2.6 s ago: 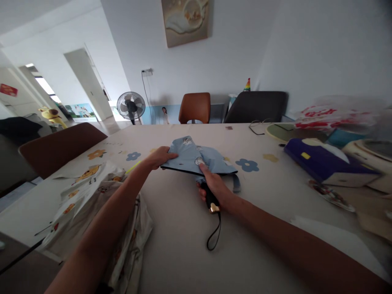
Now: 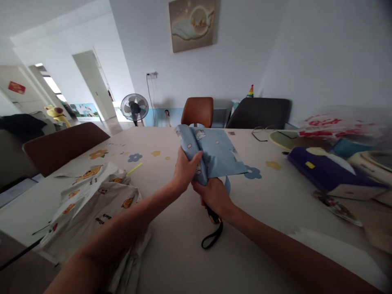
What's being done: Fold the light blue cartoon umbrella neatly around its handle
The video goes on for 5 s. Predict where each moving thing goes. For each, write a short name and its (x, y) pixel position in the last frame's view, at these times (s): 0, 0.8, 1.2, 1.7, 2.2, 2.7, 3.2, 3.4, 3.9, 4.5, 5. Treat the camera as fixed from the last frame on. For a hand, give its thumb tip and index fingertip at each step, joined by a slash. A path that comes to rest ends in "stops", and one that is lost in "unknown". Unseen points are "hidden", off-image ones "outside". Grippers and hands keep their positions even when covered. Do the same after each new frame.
light blue cartoon umbrella: (202, 160) (196, 161) (198, 163) (199, 164) (201, 165) (203, 163) (201, 169) (200, 170) (204, 169) (213, 175) (209, 175)
left hand: (202, 152)/(195, 147) (189, 146)/(193, 145) (191, 148)/(198, 151) (192, 148)/(200, 152) (190, 146)/(202, 151) (199, 149)/(199, 153) (198, 154)/(198, 158) (197, 155)/(200, 159) (196, 155)/(196, 159) (234, 170)/(243, 171) (222, 170)/(227, 174)
right hand: (193, 182)/(199, 192) (199, 168)/(192, 170) (200, 173)/(189, 181) (199, 175)/(188, 182) (195, 191)/(189, 194) (195, 191)/(196, 196) (189, 194)/(186, 199) (190, 194)/(194, 203) (189, 189)/(193, 197) (191, 189)/(197, 195) (190, 192)/(195, 198)

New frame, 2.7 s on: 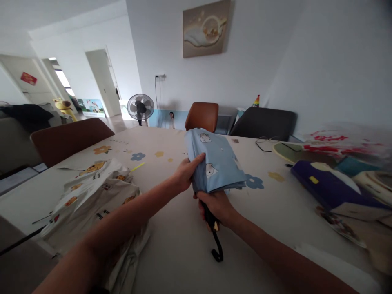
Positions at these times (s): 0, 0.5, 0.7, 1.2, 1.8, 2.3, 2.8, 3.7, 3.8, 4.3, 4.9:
light blue cartoon umbrella: (207, 168) (204, 174) (202, 175) (206, 174) (215, 181) (211, 181) (214, 178) (203, 173) (203, 173) (198, 171) (197, 173)
left hand: (203, 154)/(203, 158) (202, 159)/(201, 163) (201, 160)/(203, 164) (199, 160)/(199, 164) (237, 178)/(246, 180) (225, 177)/(229, 182) (226, 157)/(233, 162) (165, 166)/(164, 165) (164, 165)/(163, 165) (161, 158)/(163, 155) (176, 143)/(177, 140)
right hand: (196, 195)/(197, 201) (191, 198)/(186, 203) (191, 198)/(194, 207) (190, 193)/(194, 201) (192, 193)/(199, 199) (191, 196)/(196, 202) (193, 192)/(199, 200) (202, 178)/(201, 192) (199, 180)/(201, 193) (194, 192)/(198, 203) (193, 197)/(197, 208)

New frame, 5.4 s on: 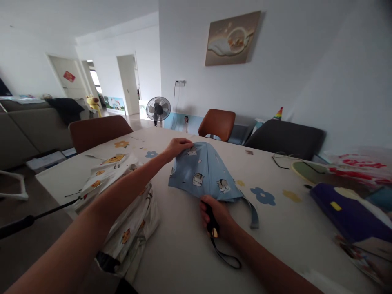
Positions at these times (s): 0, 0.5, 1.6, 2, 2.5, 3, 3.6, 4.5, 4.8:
light blue cartoon umbrella: (206, 178) (205, 178) (203, 178) (204, 178) (218, 182) (221, 176) (215, 172) (211, 185) (214, 188)
left hand: (193, 145)/(192, 145) (188, 156)/(183, 158) (181, 150)/(179, 154) (179, 155)/(176, 156) (209, 172)/(208, 164) (221, 158)/(214, 156) (215, 156)/(211, 156) (199, 154)/(193, 144) (237, 189)/(240, 181)
right hand: (201, 198)/(204, 208) (201, 196)/(204, 207) (201, 197)/(204, 207) (200, 198)/(203, 207) (201, 198)/(203, 206) (203, 202)/(206, 209) (201, 195)/(202, 198) (194, 205)/(200, 213) (197, 202)/(199, 205)

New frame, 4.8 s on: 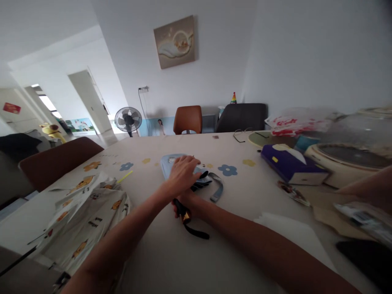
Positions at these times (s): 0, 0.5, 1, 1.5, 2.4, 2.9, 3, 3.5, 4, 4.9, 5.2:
light blue cartoon umbrella: (181, 176) (182, 176) (184, 177) (179, 175) (174, 174) (174, 175) stops
left hand: (199, 171)/(200, 163) (203, 167)/(203, 168) (182, 146)/(190, 141) (164, 146)/(173, 138) (133, 188)/(138, 188) (160, 157)/(161, 157) (163, 156)/(164, 157) (163, 157)/(160, 160) (153, 159)/(154, 165) (145, 167)/(145, 172) (145, 167)/(143, 169)

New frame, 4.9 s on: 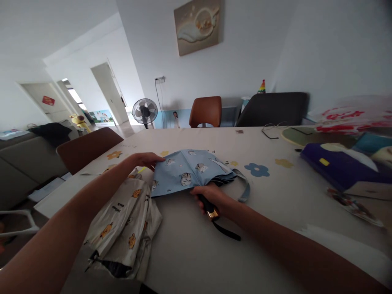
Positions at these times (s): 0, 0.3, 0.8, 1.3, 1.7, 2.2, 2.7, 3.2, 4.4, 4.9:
light blue cartoon umbrella: (195, 173) (195, 173) (198, 172) (199, 172) (199, 168) (198, 166) (202, 164) (195, 171) (216, 166) (217, 169)
left hand: (165, 160)/(164, 165) (164, 160)/(162, 162) (196, 170)/(201, 161) (193, 170)/(198, 161) (190, 166)/(189, 154) (185, 141)/(177, 135) (202, 155)/(197, 151) (186, 155)/(190, 156) (199, 161)/(197, 159) (248, 180)/(251, 178)
right hand: (192, 191)/(197, 194) (191, 191)/(196, 194) (192, 179)/(196, 190) (194, 180)/(197, 190) (195, 188)/(198, 194) (194, 192)/(197, 198) (194, 191)/(200, 196) (189, 200)/(191, 205) (198, 182)/(201, 187) unknown

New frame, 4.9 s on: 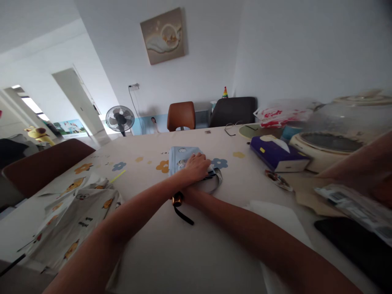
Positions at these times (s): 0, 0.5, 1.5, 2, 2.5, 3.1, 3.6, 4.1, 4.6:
light blue cartoon umbrella: (184, 167) (183, 166) (178, 165) stops
left hand: (209, 172)/(210, 170) (201, 153)/(205, 156) (141, 169)/(148, 162) (140, 171)/(148, 165) (141, 170)/(147, 163) (167, 148)/(168, 147) (165, 149)/(165, 151) (165, 150)/(164, 152) (160, 151)/(160, 155)

